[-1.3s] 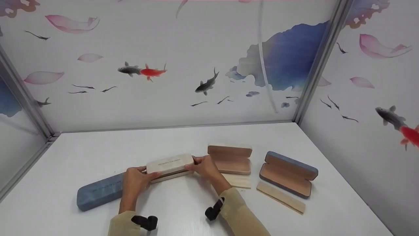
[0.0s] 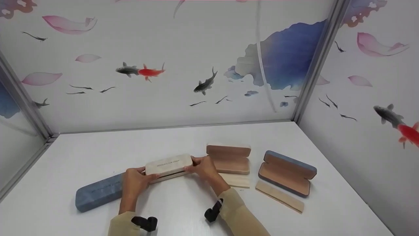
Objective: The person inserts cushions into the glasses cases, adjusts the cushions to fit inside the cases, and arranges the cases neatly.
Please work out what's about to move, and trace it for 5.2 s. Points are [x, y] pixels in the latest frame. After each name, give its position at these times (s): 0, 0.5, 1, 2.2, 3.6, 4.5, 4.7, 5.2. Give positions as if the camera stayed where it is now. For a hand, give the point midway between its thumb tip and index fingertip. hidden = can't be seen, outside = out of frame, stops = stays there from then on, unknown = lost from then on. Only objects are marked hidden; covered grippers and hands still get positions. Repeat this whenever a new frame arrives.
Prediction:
left hand: [157, 171] [157, 172] [156, 172] [154, 162] [197, 146] [219, 152] [218, 154] [216, 158]
right hand: [190, 162] [191, 163] [191, 163] [194, 150] [232, 146] [250, 156] [249, 156] [247, 166]

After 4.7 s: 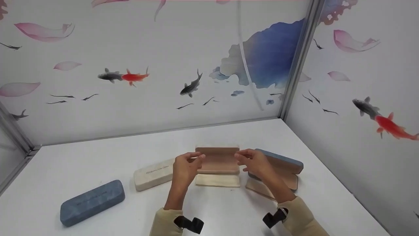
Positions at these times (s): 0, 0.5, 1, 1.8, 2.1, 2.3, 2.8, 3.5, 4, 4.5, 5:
cream cloth cushion: [217, 180] [217, 180] [217, 180] [218, 180] [218, 180] [218, 180] [217, 178] [216, 177] [216, 171] [216, 163] [216, 160]
left hand: [206, 155] [205, 160] [202, 169] [201, 175] [202, 178] [202, 177] [201, 174] [202, 172] [202, 166] [202, 160] [201, 157]
right hand: [238, 156] [236, 166] [238, 173] [238, 179] [237, 180] [237, 181] [237, 178] [236, 173] [236, 167] [235, 158] [236, 157]

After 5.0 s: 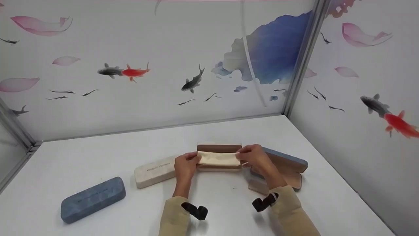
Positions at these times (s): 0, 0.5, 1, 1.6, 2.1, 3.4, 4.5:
left hand: [203, 155] [203, 155] [204, 158] [203, 157] [204, 158] [201, 153] [204, 144]
right hand: [239, 155] [239, 155] [241, 156] [240, 157] [241, 158] [243, 151] [242, 142]

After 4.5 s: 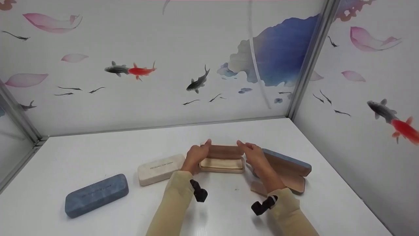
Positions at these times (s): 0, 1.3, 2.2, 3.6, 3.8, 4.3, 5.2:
left hand: [208, 145] [205, 147] [208, 149] [207, 151] [207, 152] stops
right hand: [245, 143] [243, 149] [242, 155] [242, 156] [242, 157] [243, 160] [241, 161]

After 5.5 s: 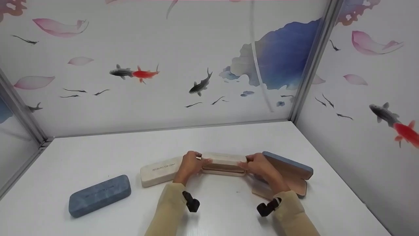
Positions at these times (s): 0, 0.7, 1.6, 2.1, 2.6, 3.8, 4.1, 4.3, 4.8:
left hand: [209, 158] [209, 160] [209, 162] [210, 163] [211, 165] [208, 156] [208, 153] [214, 154] [235, 159]
right hand: [242, 164] [241, 166] [242, 165] [243, 166] [243, 166] [246, 157] [250, 159] [257, 161] [273, 172]

